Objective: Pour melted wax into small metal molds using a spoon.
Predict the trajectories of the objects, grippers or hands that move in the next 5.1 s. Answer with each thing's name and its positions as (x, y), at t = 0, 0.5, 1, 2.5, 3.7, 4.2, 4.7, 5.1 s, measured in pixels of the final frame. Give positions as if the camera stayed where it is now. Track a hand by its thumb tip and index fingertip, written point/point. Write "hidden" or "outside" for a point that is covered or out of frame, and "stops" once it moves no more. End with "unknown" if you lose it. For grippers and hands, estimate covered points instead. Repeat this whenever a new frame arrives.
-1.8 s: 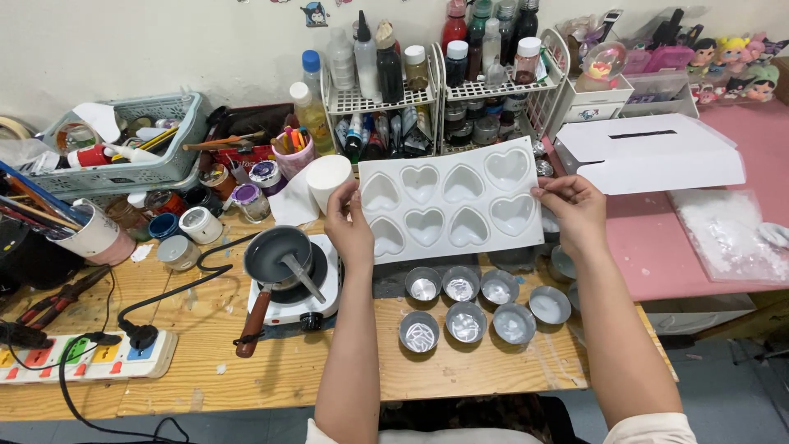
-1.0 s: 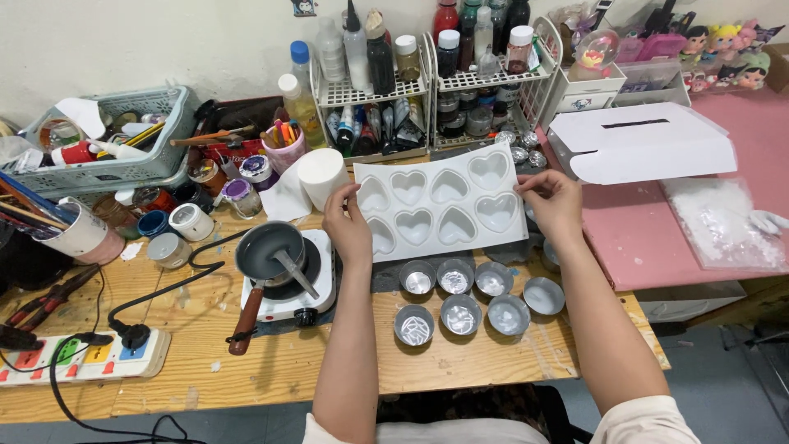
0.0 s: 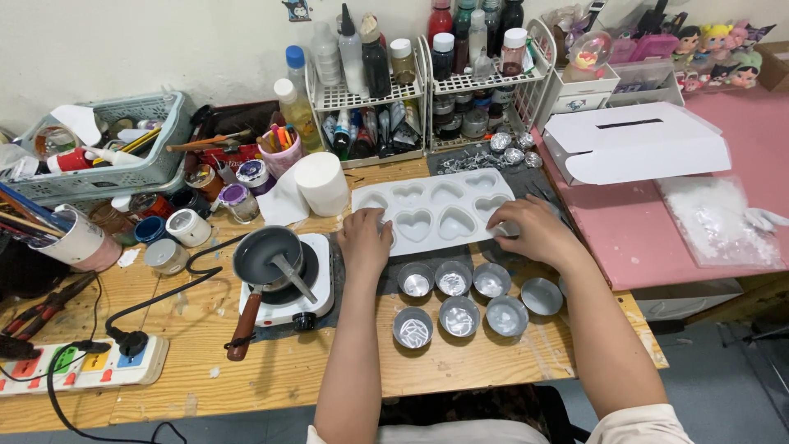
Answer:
small metal cup mold: (491, 281) (491, 281) (491, 281) hidden (494, 278) (473, 274) stops
left hand: (389, 225)/(381, 212) (400, 223)/(396, 209) (423, 244)/(420, 233) (408, 300)/(396, 263) (424, 340)/(396, 299) (424, 356)/(399, 313) (418, 350)/(393, 309) (424, 353)/(387, 300)
right hand: (501, 243)/(495, 228) (527, 207)/(529, 196) (534, 234)/(548, 198) (450, 298)/(477, 269) (487, 303)/(485, 263) (467, 320)/(465, 260) (448, 351)/(452, 291) (510, 351)/(517, 276)

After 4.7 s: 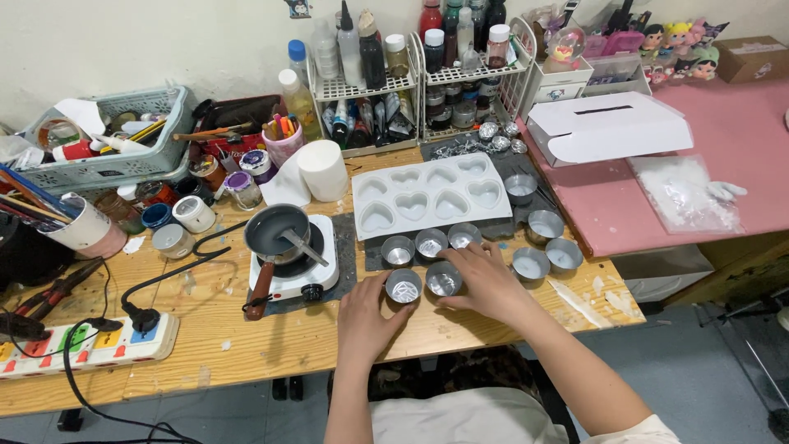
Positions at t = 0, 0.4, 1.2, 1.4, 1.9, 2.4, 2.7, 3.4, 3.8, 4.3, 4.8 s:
small metal cup mold: (497, 280) (498, 278) (478, 270) stops
small metal cup mold: (530, 264) (530, 264) (528, 259) (529, 260) (528, 261) (519, 261) (524, 271) (496, 229) (495, 230) (551, 175) (509, 163)
right hand: (441, 306)/(442, 253) (495, 303)/(499, 236) (514, 278)/(525, 227) (515, 277)/(525, 230) (516, 278)/(525, 244) (505, 267)/(513, 246) (507, 271)/(517, 254) (492, 252)/(487, 212) (495, 251)/(497, 210) (536, 192)/(557, 155) (497, 173)/(514, 153)

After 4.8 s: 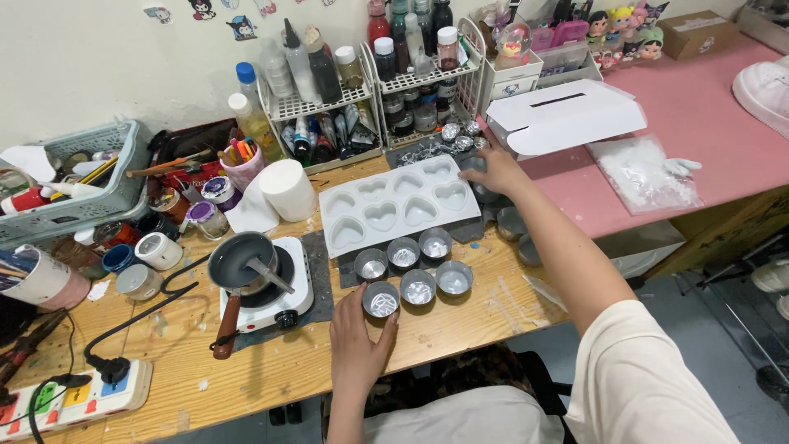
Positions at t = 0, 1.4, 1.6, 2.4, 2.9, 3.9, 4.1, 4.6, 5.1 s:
small metal cup mold: (486, 191) (486, 191) (486, 191) (483, 183) (486, 182) (464, 236) stops
small metal cup mold: (510, 222) (504, 194) (500, 210) stops
small metal cup mold: (529, 250) (529, 250) (529, 250) (529, 250) (529, 250) (529, 250) (519, 255) (507, 250) (518, 244)
right hand: (462, 177)/(477, 155) (520, 190)/(524, 185) (512, 205)/(515, 199) (497, 174)/(500, 171) (500, 172)/(503, 169) (548, 232)/(556, 226) (537, 249)/(546, 248) (521, 243)/(526, 240) (511, 204)/(516, 202)

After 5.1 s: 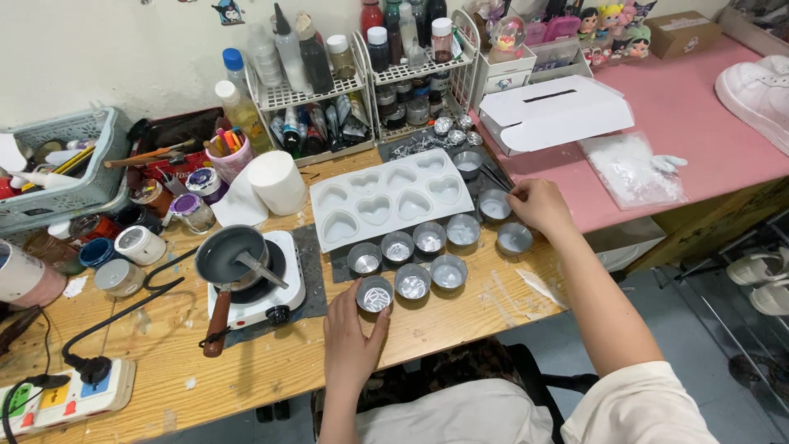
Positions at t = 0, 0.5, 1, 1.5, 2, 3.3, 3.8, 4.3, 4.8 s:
metal spoon: (260, 269) (260, 269) (260, 269) (260, 269) (260, 269) (260, 269) (260, 269) (254, 250) (256, 242)
small metal cup mold: (375, 295) (375, 292) (373, 293) (374, 294) (373, 293) (362, 299) (357, 310) stops
small metal cup mold: (449, 273) (449, 273) (449, 273) (449, 273) (449, 273) (438, 279) (416, 290) stops
small metal cup mold: (494, 205) (480, 182) stops
small metal cup mold: (514, 239) (514, 239) (514, 239) (512, 242) (491, 210) (482, 216) stops
left hand: (388, 311)/(356, 280) (388, 311)/(357, 280) (387, 309)/(356, 280) (388, 309)/(356, 280) (386, 311)/(355, 280) (392, 313)/(351, 280) (371, 320)/(346, 301) (355, 321)/(351, 313) (354, 320)/(355, 314)
right hand: (508, 198)/(513, 196) (497, 171)/(501, 167) (516, 210)/(516, 205) (519, 229)/(519, 226) (507, 205)/(510, 201) (443, 286)/(468, 258) (295, 304)/(269, 274) (260, 242)/(260, 239) (273, 215)/(266, 219)

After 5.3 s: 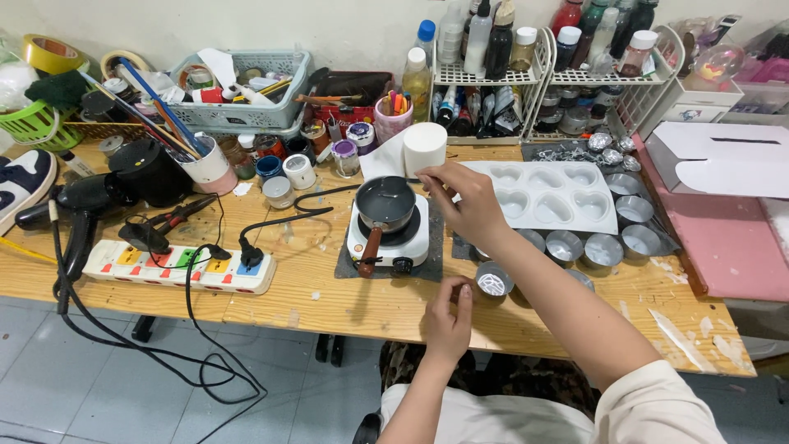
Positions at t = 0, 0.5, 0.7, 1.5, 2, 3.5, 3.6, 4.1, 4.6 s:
metal spoon: (407, 183) (412, 188) (412, 186) (411, 182) (412, 183) (418, 191) (419, 192) (416, 193) (423, 185)
left hand: (469, 288)/(471, 286) (418, 269)/(400, 257) (413, 268)/(389, 257) (409, 269)/(391, 265) (407, 267)/(391, 268) (372, 262)/(338, 253) (365, 256)/(337, 245) (374, 246)/(382, 263) (380, 242)/(383, 252)
right hand: (427, 181)/(420, 174) (440, 160)/(430, 167) (441, 161)/(431, 167) (446, 160)/(437, 162) (443, 179)/(433, 174) (443, 198)/(432, 187) (442, 198)/(432, 188) (438, 179)/(428, 179) (463, 157)/(451, 161)

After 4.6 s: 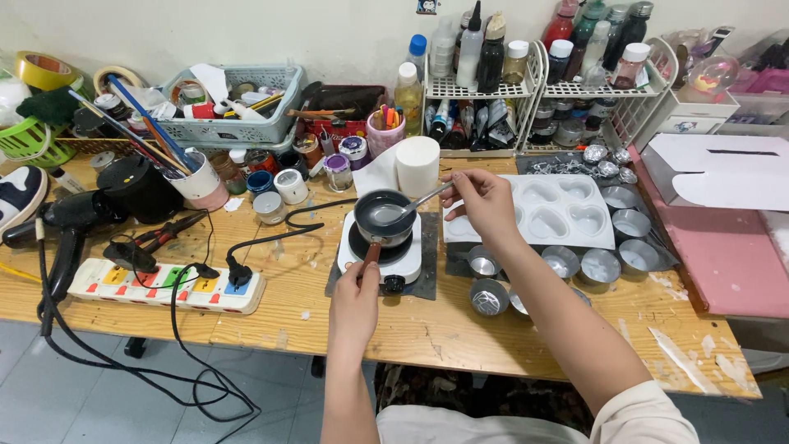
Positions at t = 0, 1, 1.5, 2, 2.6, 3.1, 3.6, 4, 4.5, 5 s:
small saucepan with wooden handle: (383, 216) (428, 200) (419, 196) (426, 199) (436, 199) (436, 187) (430, 188) (413, 187) (423, 188) (439, 191)
metal spoon: (417, 203) (505, 185) (498, 202) (504, 187) (476, 184) (477, 179) (495, 169) (509, 182) (504, 186) (504, 156)
left hand: (373, 263)/(376, 272) (418, 246)/(417, 261) (409, 245)/(411, 261) (416, 248)/(417, 263) (426, 250)/(424, 256) (425, 243)/(424, 254) (416, 242)/(419, 251) (401, 242)/(407, 255) (411, 242)/(414, 260) (425, 247)/(427, 257)
right hand: (456, 176)/(444, 179) (566, 156)/(552, 162) (537, 182)/(527, 185) (550, 172)/(541, 173) (507, 165)/(496, 168) (529, 147)/(514, 156) (558, 138)/(543, 147) (565, 155)/(550, 162) (526, 189)/(516, 183) (562, 151)/(549, 149)

